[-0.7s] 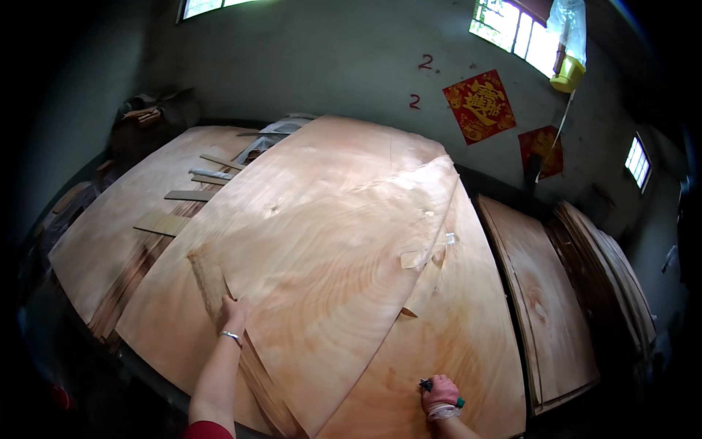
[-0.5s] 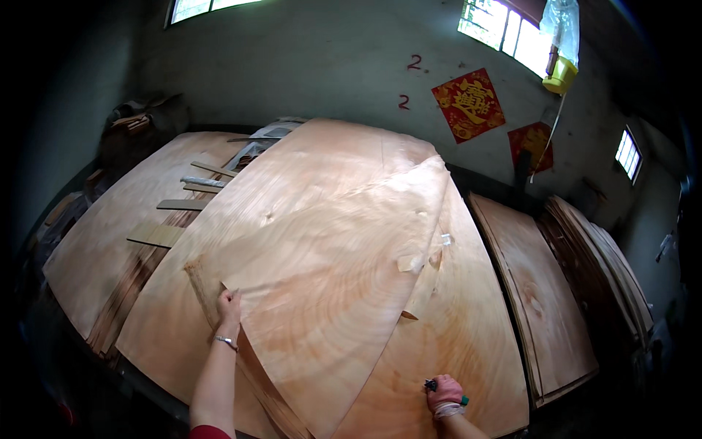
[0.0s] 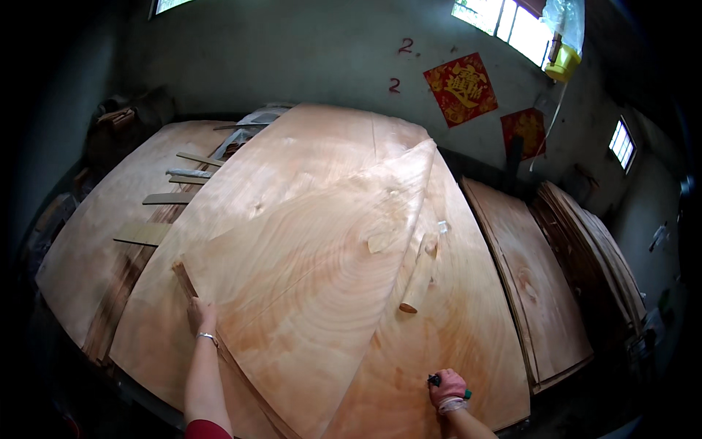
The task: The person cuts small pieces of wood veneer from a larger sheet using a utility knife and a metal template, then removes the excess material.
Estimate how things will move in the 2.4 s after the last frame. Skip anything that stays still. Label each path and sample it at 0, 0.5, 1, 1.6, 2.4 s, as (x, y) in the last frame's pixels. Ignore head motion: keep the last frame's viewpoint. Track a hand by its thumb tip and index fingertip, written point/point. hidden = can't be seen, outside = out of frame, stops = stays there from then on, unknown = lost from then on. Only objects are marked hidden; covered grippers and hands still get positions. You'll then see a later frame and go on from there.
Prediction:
large folded wood veneer sheets: (313, 280) (314, 285) (280, 254) (296, 243) (296, 243)
green utility knife: (450, 387) (454, 389) (447, 387) (439, 381) (523, 402)
left hand: (211, 301)/(200, 302) (200, 284)/(197, 286) (147, 243)/(134, 239) (378, 390)/(360, 377) (330, 390)/(317, 378)
right hand: (430, 383)/(438, 377) (433, 382)/(440, 379) (428, 382)/(436, 379) (424, 380)/(430, 378) (516, 402)/(512, 400)

